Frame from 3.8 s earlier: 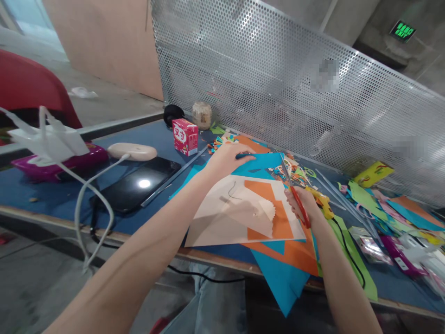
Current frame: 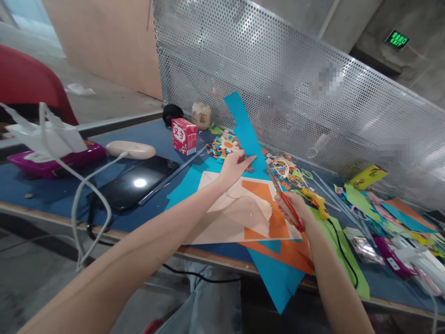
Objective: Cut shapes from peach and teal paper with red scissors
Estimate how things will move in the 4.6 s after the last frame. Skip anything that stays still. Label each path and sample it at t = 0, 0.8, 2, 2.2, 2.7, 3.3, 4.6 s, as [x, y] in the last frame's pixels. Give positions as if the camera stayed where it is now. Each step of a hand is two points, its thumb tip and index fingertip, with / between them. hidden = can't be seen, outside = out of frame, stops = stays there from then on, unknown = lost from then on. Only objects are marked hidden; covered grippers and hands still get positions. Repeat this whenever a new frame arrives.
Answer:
teal paper strip: [245, 133] [245, 133] [267, 140] [271, 146] [263, 163] [265, 162] [272, 163]
left hand: [261, 157]/[250, 164] [259, 158]/[248, 164] [264, 162]/[253, 168] [261, 159]/[257, 162] [268, 177]/[260, 176] [266, 172]/[258, 173] [258, 162]/[257, 165]

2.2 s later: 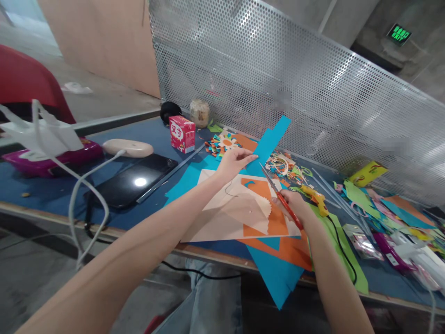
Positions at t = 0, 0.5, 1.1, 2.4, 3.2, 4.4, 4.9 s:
teal paper strip: [270, 143] [262, 160] [263, 160] [271, 160] [275, 165] [262, 171] [262, 171]
left hand: [260, 156]/[256, 159] [267, 175]/[259, 174] [265, 169]/[256, 171] [256, 159]/[255, 163] [258, 162]/[256, 163] [259, 162]/[259, 162] [254, 161]/[254, 161]

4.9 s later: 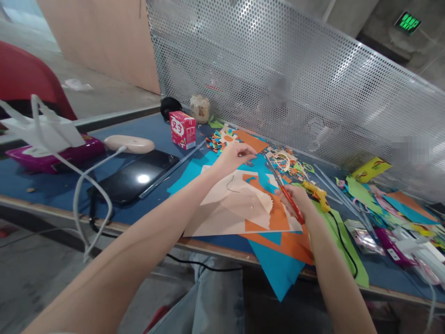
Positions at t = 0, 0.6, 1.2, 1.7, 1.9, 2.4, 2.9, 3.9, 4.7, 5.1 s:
red-handled scissors: [283, 187] [287, 182] [289, 183] [288, 187] [291, 186] [294, 188] [272, 195] [279, 191] [284, 189] [287, 190]
teal paper circle: [253, 156] [271, 179] [270, 188] [270, 188] [272, 186] [277, 182] [262, 197] [266, 192] [269, 185] [268, 187]
left hand: [256, 157]/[256, 157] [270, 180]/[265, 179] [265, 192]/[260, 192] [268, 186]/[267, 186] [268, 186]/[265, 187] [276, 185]/[270, 188] [253, 195]/[256, 196] [263, 190]/[263, 184] [267, 185]/[265, 185] [264, 192]/[255, 192]
right hand: [270, 191]/[283, 199] [270, 185]/[281, 184] [271, 184]/[281, 184] [271, 184]/[281, 185] [273, 183]/[283, 184] [273, 185]/[286, 188] [263, 200]/[274, 196] [266, 191]/[277, 192] [267, 189]/[278, 190] [268, 190]/[279, 189]

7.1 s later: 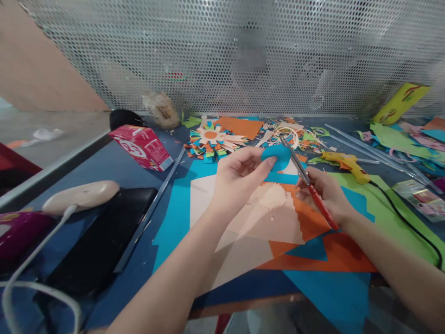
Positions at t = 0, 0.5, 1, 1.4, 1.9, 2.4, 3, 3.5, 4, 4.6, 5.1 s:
red-handled scissors: [307, 182] [307, 179] [306, 175] [326, 167] [321, 173] [327, 179] [321, 182] [318, 180] [310, 185] stops
teal paper circle: [275, 157] [271, 154] [267, 152] [288, 182] [290, 177] [301, 173] [304, 175] [287, 160] [284, 154] stops
left hand: [281, 159]/[273, 163] [273, 155]/[265, 155] [270, 154]/[263, 149] [286, 185]/[283, 170] [299, 189]/[288, 169] [295, 179]/[286, 180] [300, 185]/[288, 182] [289, 168]/[273, 180] [287, 160]/[270, 176] [285, 159]/[269, 174] [289, 159]/[271, 176]

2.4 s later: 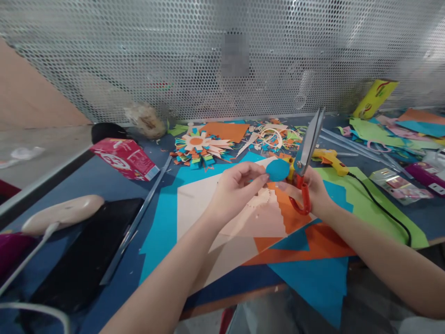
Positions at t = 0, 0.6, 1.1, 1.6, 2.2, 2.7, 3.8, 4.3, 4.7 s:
red-handled scissors: [301, 173] [295, 177] [294, 175] [287, 180] stops
teal paper circle: [277, 170] [279, 172] [261, 159] [256, 154] stops
left hand: [272, 176]/[265, 178] [276, 181]/[265, 179] [264, 167]/[250, 179] [259, 160]/[246, 176] [257, 158]/[245, 174] [259, 159]/[246, 175] [256, 160]/[245, 174] [260, 163]/[245, 177] [260, 163]/[245, 177]
right hand: [269, 187]/[284, 177] [270, 186]/[285, 183] [271, 186]/[285, 181] [269, 194]/[287, 187] [268, 194]/[286, 188] [269, 192]/[284, 188] stops

